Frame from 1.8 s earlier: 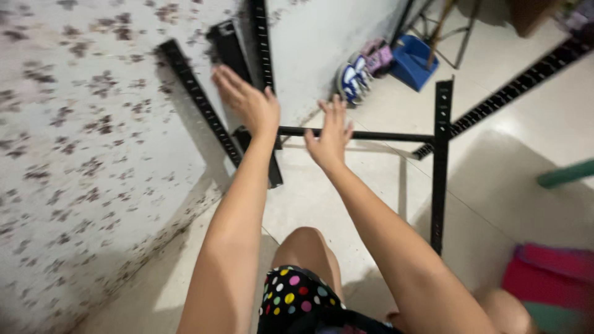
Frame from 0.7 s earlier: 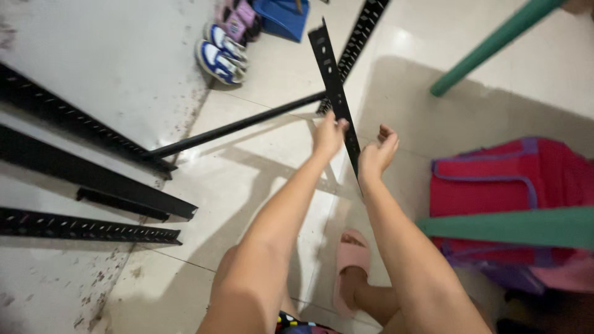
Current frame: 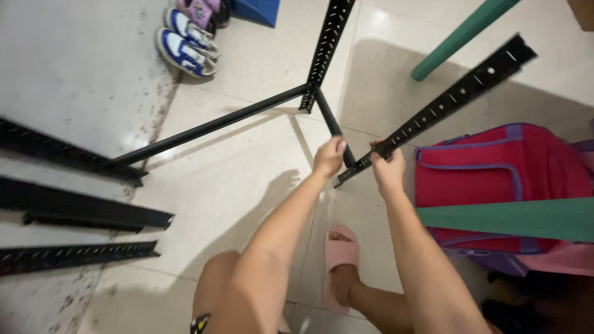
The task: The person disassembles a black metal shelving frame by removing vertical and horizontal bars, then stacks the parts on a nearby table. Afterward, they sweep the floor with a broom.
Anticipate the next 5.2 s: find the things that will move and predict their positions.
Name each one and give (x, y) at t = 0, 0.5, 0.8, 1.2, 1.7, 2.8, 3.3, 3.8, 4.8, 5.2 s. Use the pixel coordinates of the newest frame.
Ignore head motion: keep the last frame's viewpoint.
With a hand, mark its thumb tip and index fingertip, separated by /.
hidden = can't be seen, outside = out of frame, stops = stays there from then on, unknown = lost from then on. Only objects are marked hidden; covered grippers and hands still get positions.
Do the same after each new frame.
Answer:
black slotted metal post: (436, 109) (450, 103) (425, 118) (392, 108) (351, 100) (24, 181) outside outside outside outside
black slotted metal post: (65, 153) (65, 153) (65, 153) (65, 153) (65, 153) (65, 153) (65, 153) outside outside outside
black slotted metal post: (327, 46) (327, 46) (327, 46) (327, 46) (327, 46) (327, 46) (373, 147) (384, 138) (384, 129) (384, 129)
long black metal crossbar: (212, 125) (212, 125) (212, 125) (212, 125) (212, 125) (212, 125) (209, 172) (215, 172) (232, 165) (232, 165)
short black metal crossbar: (332, 125) (341, 116) (340, 118) (331, 128) (323, 124) (324, 165) (314, 195) (320, 188) (333, 175) (333, 175)
left hand: (344, 140)/(344, 138) (364, 141)/(363, 144) (361, 142)/(358, 151) (348, 163)/(345, 167) (345, 184)/(338, 154) (152, 203)/(137, 209) (112, 237)/(89, 244) (104, 223)/(59, 262) (2, 211)/outside (6, 206)/outside
right hand: (374, 154)/(375, 144) (375, 153)/(376, 145) (372, 155)/(374, 147) (359, 159)/(352, 154) (337, 153)/(333, 151) (130, 193)/(116, 171) (129, 202)/(119, 188) (148, 206)/(142, 193) (193, 202)/(191, 195) (197, 198)/(195, 190)

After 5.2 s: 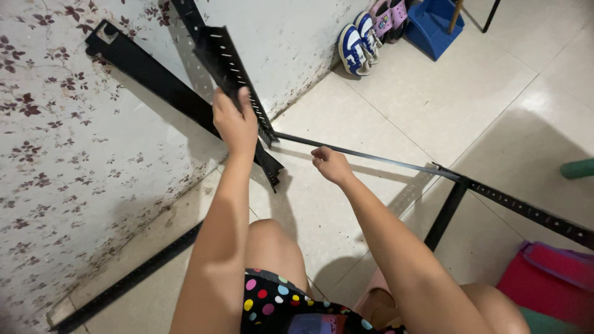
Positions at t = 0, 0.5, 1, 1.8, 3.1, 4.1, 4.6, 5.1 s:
black slotted metal post: (237, 83) (271, 79) (265, 69) (251, 78) (223, 80) (237, 66) stops
black slotted metal post: (524, 210) (520, 204) (515, 207) (492, 102) (503, 72) (567, 68) (423, 47) (409, 56)
long black metal crossbar: (364, 156) (372, 165) (380, 172) (385, 146) (377, 148) (374, 129) (334, 166) (299, 175)
short black metal crossbar: (445, 216) (469, 225) (478, 225) (523, 157) (526, 171) (456, 128) (463, 154) (405, 132)
left hand: (240, 87)/(225, 79) (270, 82)/(264, 85) (257, 79)/(264, 86) (247, 69)/(243, 67) (268, 112)/(239, 92) (342, 146)/(350, 141) (306, 185)/(313, 176) (314, 177)/(311, 164)
right hand: (315, 159)/(315, 153) (310, 160)/(306, 142) (305, 153)/(306, 155) (303, 155)/(301, 153) (305, 150)/(299, 149) (412, 136)/(410, 133) (423, 88)/(456, 81) (406, 79)/(409, 81)

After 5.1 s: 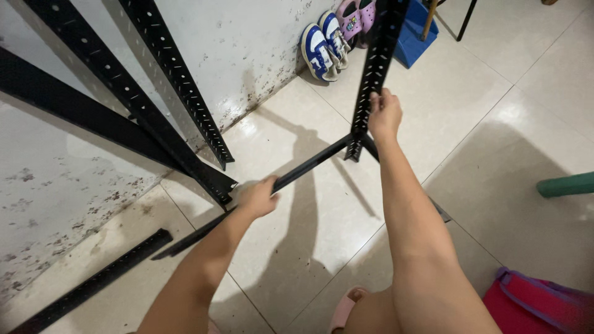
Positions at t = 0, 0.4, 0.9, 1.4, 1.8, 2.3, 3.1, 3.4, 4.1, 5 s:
black slotted metal post: (376, 70) (348, 75) (324, 66) (333, 44) (326, 52) (318, 60) (344, 51) (337, 47) (331, 30) (369, 40)
long black metal crossbar: (260, 193) (301, 168) (296, 159) hidden hidden hidden hidden (191, 255) (281, 212) (168, 190)
short black metal crossbar: (373, 148) (356, 165) (332, 163) (361, 168) (364, 166) (295, 176) hidden hidden hidden hidden
left hand: (278, 194)/(275, 180) (310, 167)/(305, 161) (338, 82)/(323, 64) (346, 68)/(337, 67) (340, 59)/(333, 65) (335, 69)/(331, 72) (341, 81)/(333, 77) (342, 86)/(333, 87) (341, 36)/(344, 53) (367, 47)/(366, 55)
right hand: (374, 93)/(376, 95) (339, 107)/(337, 106) (320, 121)/(319, 119) (325, 150)/(324, 151) (326, 150)/(329, 152) (282, 155)/(296, 155) (284, 149)/(283, 147) (285, 152)/(284, 148) (289, 142)/(291, 138) (292, 136)/(292, 137)

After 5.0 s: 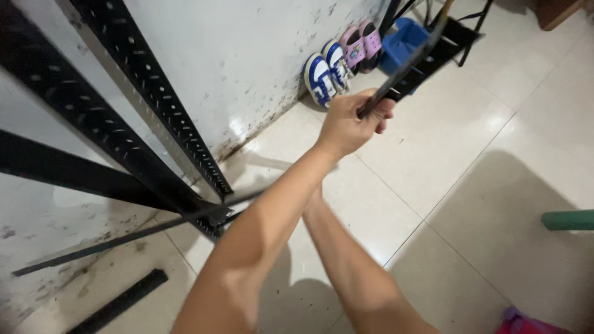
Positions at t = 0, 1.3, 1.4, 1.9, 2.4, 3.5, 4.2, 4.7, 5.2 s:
black slotted metal post: (97, 135) (230, 178) (238, 170) (263, 158) (282, 146) hidden hidden hidden hidden
black slotted metal post: (119, 302) (119, 302) (119, 302) (119, 302) (119, 302) (119, 302) outside outside outside
black slotted metal post: (390, 93) (266, 144) (269, 142) (322, 140) (311, 163) (248, 243) (203, 291) (223, 275) (223, 269)
long black metal crossbar: (167, 225) (265, 179) (265, 176) (309, 166) (305, 174) (227, 262) (184, 311) (204, 294) (204, 290)
long black metal crossbar: (84, 176) (84, 176) (84, 176) (84, 176) (84, 176) (84, 176) (84, 176) (21, 315) (29, 324)
left hand: (388, 101)/(385, 105) (239, 154)/(257, 117) (241, 146)/(264, 123) (265, 178)/(262, 172) (266, 194)/(264, 175) (210, 257)/(218, 247) (143, 298)/(148, 295) (212, 258)/(209, 236) (206, 267)/(199, 248)
right hand: (298, 169)/(298, 170) (248, 146)/(287, 91) (242, 150)/(286, 102) (310, 126)/(320, 128) (310, 147)/(306, 149) (257, 216)/(256, 224) (210, 261)/(207, 272) (235, 244)/(232, 253) (232, 246)/(229, 253)

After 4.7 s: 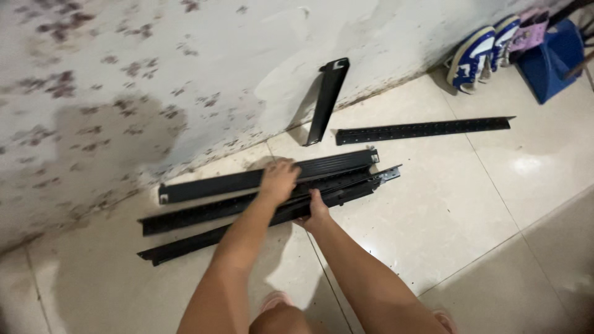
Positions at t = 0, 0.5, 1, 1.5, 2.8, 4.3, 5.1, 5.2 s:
black slotted metal post: (246, 204) (260, 209) hidden hidden hidden hidden hidden hidden
black slotted metal post: (425, 129) (425, 129) (425, 129) (425, 129) (442, 136) outside hidden hidden
black slotted metal post: (288, 212) (291, 206) (309, 206) (337, 196) (378, 204) (581, 177) hidden hidden
long black metal crossbar: (269, 176) (273, 188) (309, 204) (352, 205) (437, 190) hidden hidden hidden
short black metal crossbar: (326, 102) (326, 102) (326, 102) (326, 102) (426, 137) hidden hidden hidden
left hand: (291, 192)/(296, 169) (279, 197)/(277, 176) (326, 185)/(333, 177) (346, 193)/(356, 187) (377, 146)/(383, 138) outside unknown
right hand: (312, 188)/(301, 194) (311, 189)/(300, 194) (340, 188)/(320, 188) (365, 181)/(350, 175) (416, 192)/(393, 187) outside unknown

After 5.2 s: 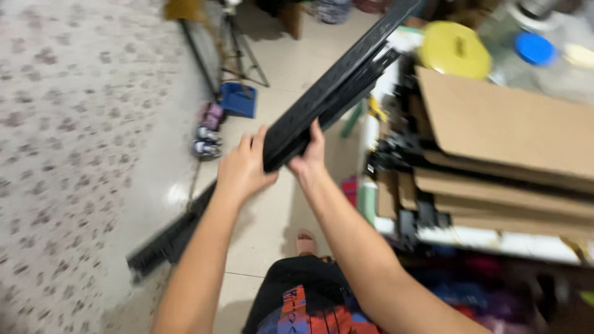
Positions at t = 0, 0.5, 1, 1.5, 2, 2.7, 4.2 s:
black slotted metal post: (334, 79) outside outside (586, 118) outside (588, 110) outside
black slotted metal post: (283, 148) (489, 118) (535, 120) (518, 132) (530, 120) (537, 134) (537, 134)
left hand: (277, 178)/(265, 127) (478, 131)/(511, 87) (542, 125)/(573, 104) (521, 136)/(528, 108) (542, 108)/(538, 103) (581, 118)/(576, 106) (476, 98)/(469, 99)
right hand: (316, 117)/(296, 114) (569, 109)/(522, 92) outside/(589, 119) (539, 125)/(549, 117) (563, 117)/(565, 112) outside (481, 107)/(484, 109)

